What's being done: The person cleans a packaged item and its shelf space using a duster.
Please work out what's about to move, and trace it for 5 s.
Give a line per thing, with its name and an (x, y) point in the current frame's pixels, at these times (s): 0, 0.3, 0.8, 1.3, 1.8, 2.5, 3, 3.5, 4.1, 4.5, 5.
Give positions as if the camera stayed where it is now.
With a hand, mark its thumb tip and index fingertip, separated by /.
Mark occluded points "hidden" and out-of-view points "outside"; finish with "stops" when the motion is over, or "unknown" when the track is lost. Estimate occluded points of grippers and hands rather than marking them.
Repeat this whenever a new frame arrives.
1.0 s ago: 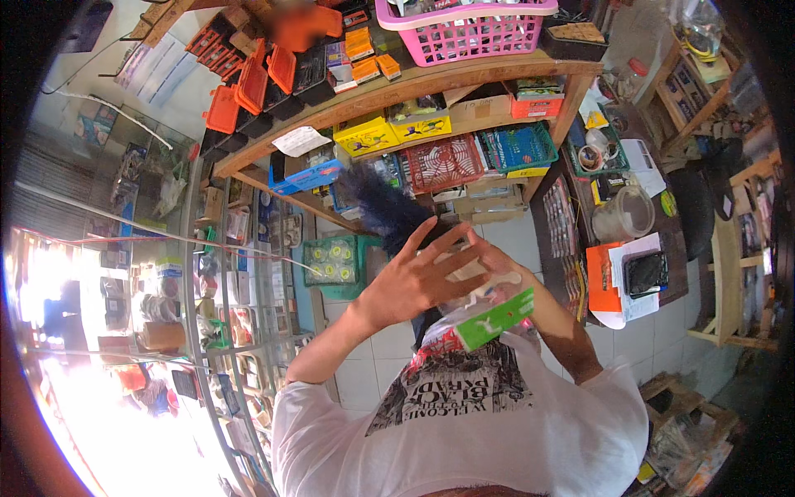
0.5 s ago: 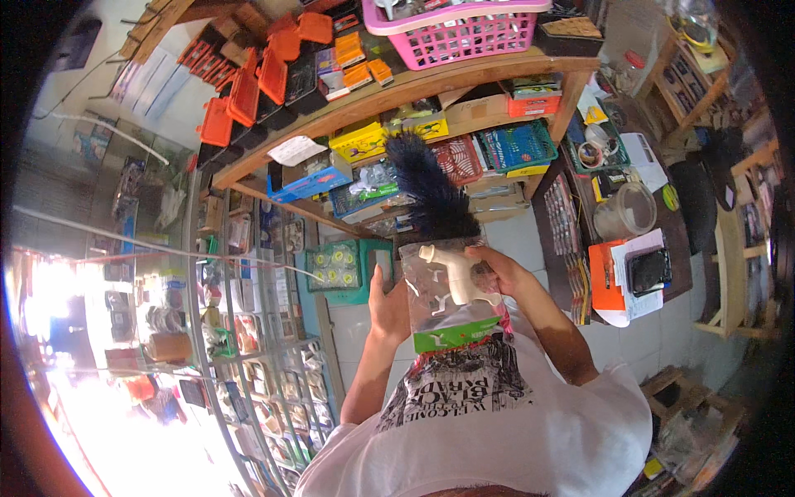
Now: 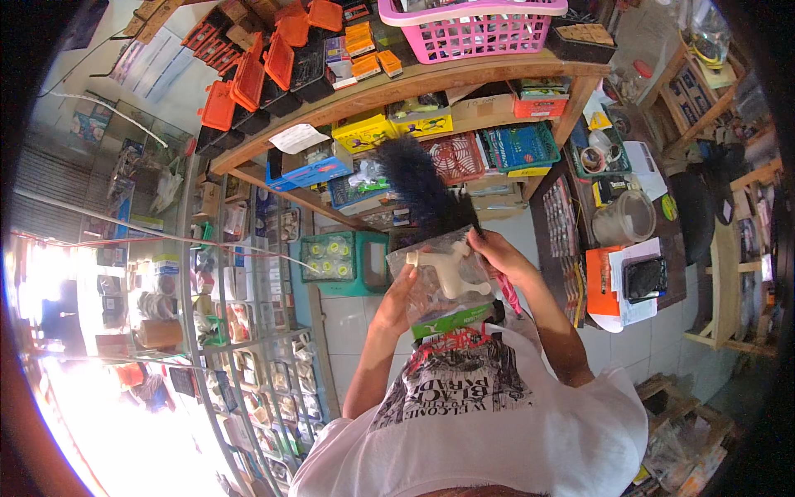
black feather duster: (437, 209) (474, 193) (442, 249) (423, 282) (440, 241) (432, 247) (418, 271) (409, 291) (426, 226) (410, 250) (428, 223)
white faucet in clear bag with green label: (441, 280) (424, 262) (404, 271) (399, 226) (377, 263) (379, 276) (392, 217) (394, 233) (386, 264) (393, 290) (390, 263)
left hand: (413, 272)/(429, 251) (385, 267)/(396, 237) (385, 269)/(380, 245) (388, 270)/(377, 247) (387, 268)/(376, 241) (382, 272)/(368, 247) (379, 273)/(366, 248) (391, 269)/(372, 241) (369, 272)/(352, 247) (375, 272)/(368, 253) (366, 270)/(354, 250)
right hand: (471, 232)/(463, 241) (513, 232)/(505, 251) (492, 284)/(494, 296) (493, 290)/(504, 299) (502, 280)/(515, 288) (497, 273)/(510, 285) (489, 285)/(501, 291) (483, 296)/(487, 294) (486, 273)/(496, 286) (477, 280)/(485, 286) (486, 270)/(496, 283)

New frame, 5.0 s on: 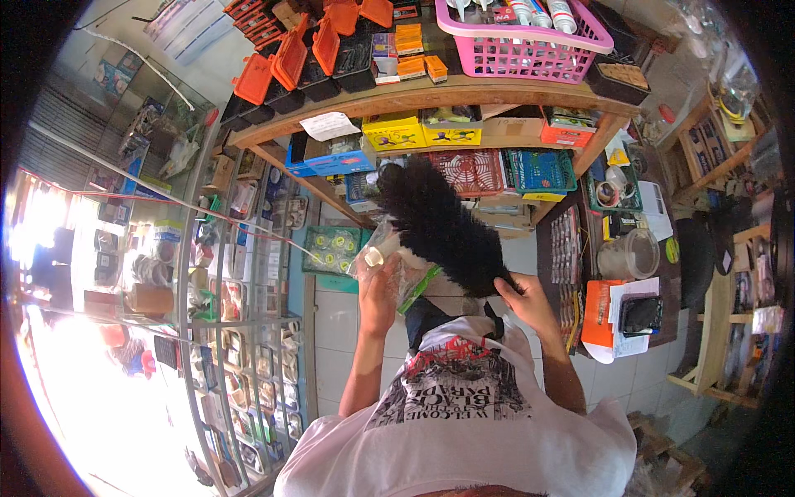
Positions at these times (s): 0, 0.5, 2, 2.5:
black feather duster: (447, 231) (423, 261) (417, 249) (408, 258)
white faucet in clear bag with green label: (404, 265) (417, 214) (405, 296) (401, 300)
left hand: (379, 268)/(370, 246) (383, 264)/(381, 242) (376, 271)/(386, 249) (362, 271)/(379, 272)
right hand: (497, 285)/(503, 299) (492, 292)/(492, 300) (485, 295)/(483, 286) (474, 304)/(473, 296)

